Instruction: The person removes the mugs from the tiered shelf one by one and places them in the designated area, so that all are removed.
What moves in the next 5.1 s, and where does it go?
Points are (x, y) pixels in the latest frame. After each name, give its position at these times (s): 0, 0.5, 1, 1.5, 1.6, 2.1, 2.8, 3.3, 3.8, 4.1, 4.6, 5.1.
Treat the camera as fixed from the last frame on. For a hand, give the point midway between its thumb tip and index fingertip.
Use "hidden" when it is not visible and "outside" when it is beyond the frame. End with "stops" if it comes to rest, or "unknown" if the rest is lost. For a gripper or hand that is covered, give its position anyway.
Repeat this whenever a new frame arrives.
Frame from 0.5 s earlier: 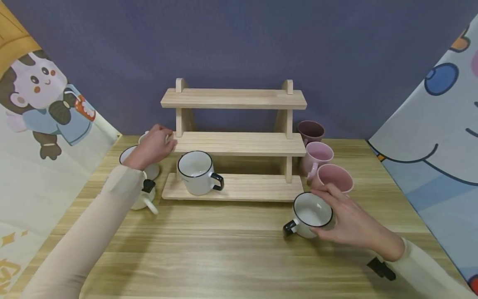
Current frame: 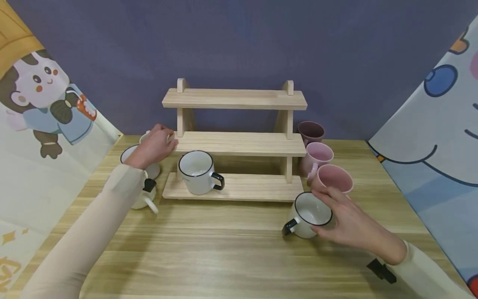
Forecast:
white mug with black rim and handle: (198, 172) (198, 172) (198, 172) (198, 172) (198, 172) (198, 172) (198, 172) (198, 173) (196, 175) (193, 176) (178, 175) (146, 191)
left hand: (174, 137) (172, 130) (173, 133) (174, 136) (174, 137) (185, 137) (200, 166) (200, 167) (197, 169) (194, 170) (180, 168) (148, 185)
right hand: (316, 211) (311, 207) (305, 181) (303, 155) (302, 153) (302, 148) stops

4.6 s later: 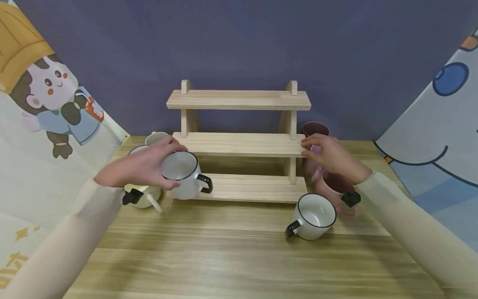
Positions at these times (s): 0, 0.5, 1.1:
white mug with black rim and handle: (182, 175) (151, 190) (121, 218)
left hand: (183, 169) (152, 185) (123, 212)

